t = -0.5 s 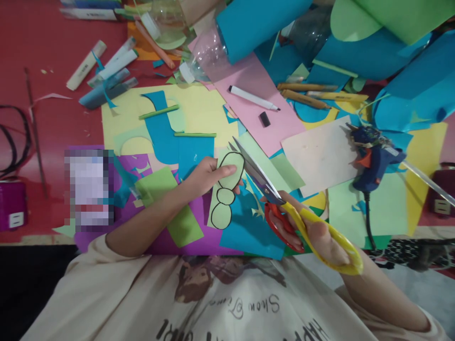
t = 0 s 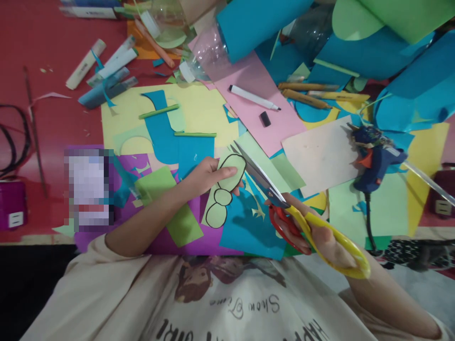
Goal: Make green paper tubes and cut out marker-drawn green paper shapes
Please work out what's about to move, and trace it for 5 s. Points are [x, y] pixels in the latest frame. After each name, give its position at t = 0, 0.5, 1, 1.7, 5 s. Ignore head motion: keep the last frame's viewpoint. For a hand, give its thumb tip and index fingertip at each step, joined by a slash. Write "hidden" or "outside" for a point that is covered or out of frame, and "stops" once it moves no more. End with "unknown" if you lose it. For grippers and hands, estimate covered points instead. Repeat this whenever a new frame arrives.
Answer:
light green paper with marker-drawn bow shape: [223, 195] [209, 163] [194, 159] [194, 166] [198, 150]
scissors with yellow and red handles: [289, 207] [288, 200] [277, 207] [277, 207] hidden
left hand: [241, 172]/[238, 187] [211, 144]/[226, 155] [222, 155]/[223, 175] [224, 155]/[224, 180] [237, 164]/[231, 180]
right hand: [330, 232]/[266, 210] [331, 220]/[264, 201] [307, 227]/[253, 202] [304, 227]/[253, 202] unknown

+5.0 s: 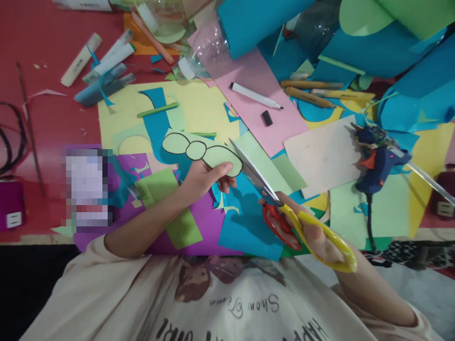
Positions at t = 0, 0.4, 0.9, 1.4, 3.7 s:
light green paper with marker-drawn bow shape: [198, 151] [202, 148] [204, 148] [206, 148] [212, 149]

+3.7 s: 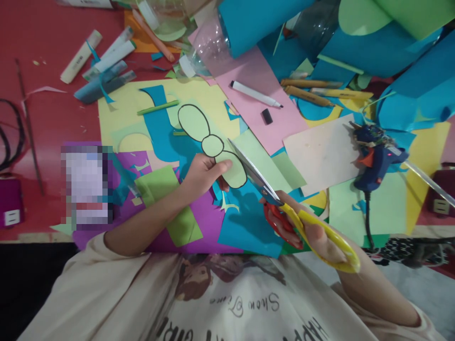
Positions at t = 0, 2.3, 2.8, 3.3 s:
light green paper with marker-drawn bow shape: [213, 146] hidden [228, 147] [230, 150]

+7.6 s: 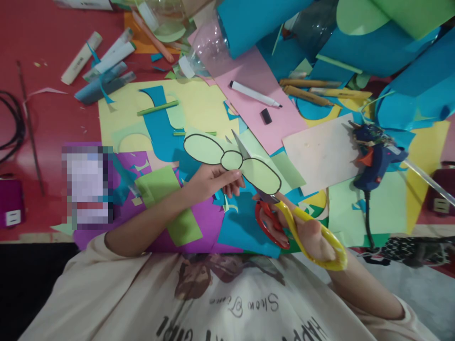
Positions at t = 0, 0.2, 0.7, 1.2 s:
left hand: [248, 175]/[243, 190] [248, 176]/[242, 190] [240, 163]/[236, 184] [235, 159]/[231, 184]

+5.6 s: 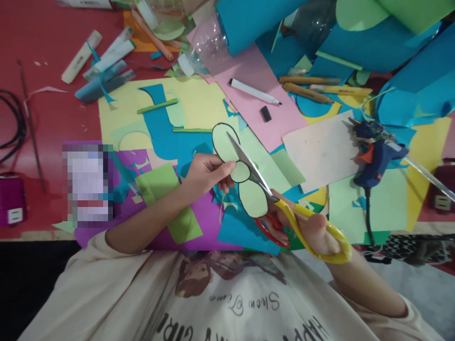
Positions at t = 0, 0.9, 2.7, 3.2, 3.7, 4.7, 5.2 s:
light green paper with marker-drawn bow shape: [240, 171] [247, 168] [244, 175] [239, 180] [244, 186] [239, 185] hidden
left hand: [242, 168]/[231, 182] [247, 171]/[240, 185] [237, 156]/[231, 179] [232, 157]/[232, 177] [239, 162]/[235, 184] [233, 160]/[221, 178] unknown

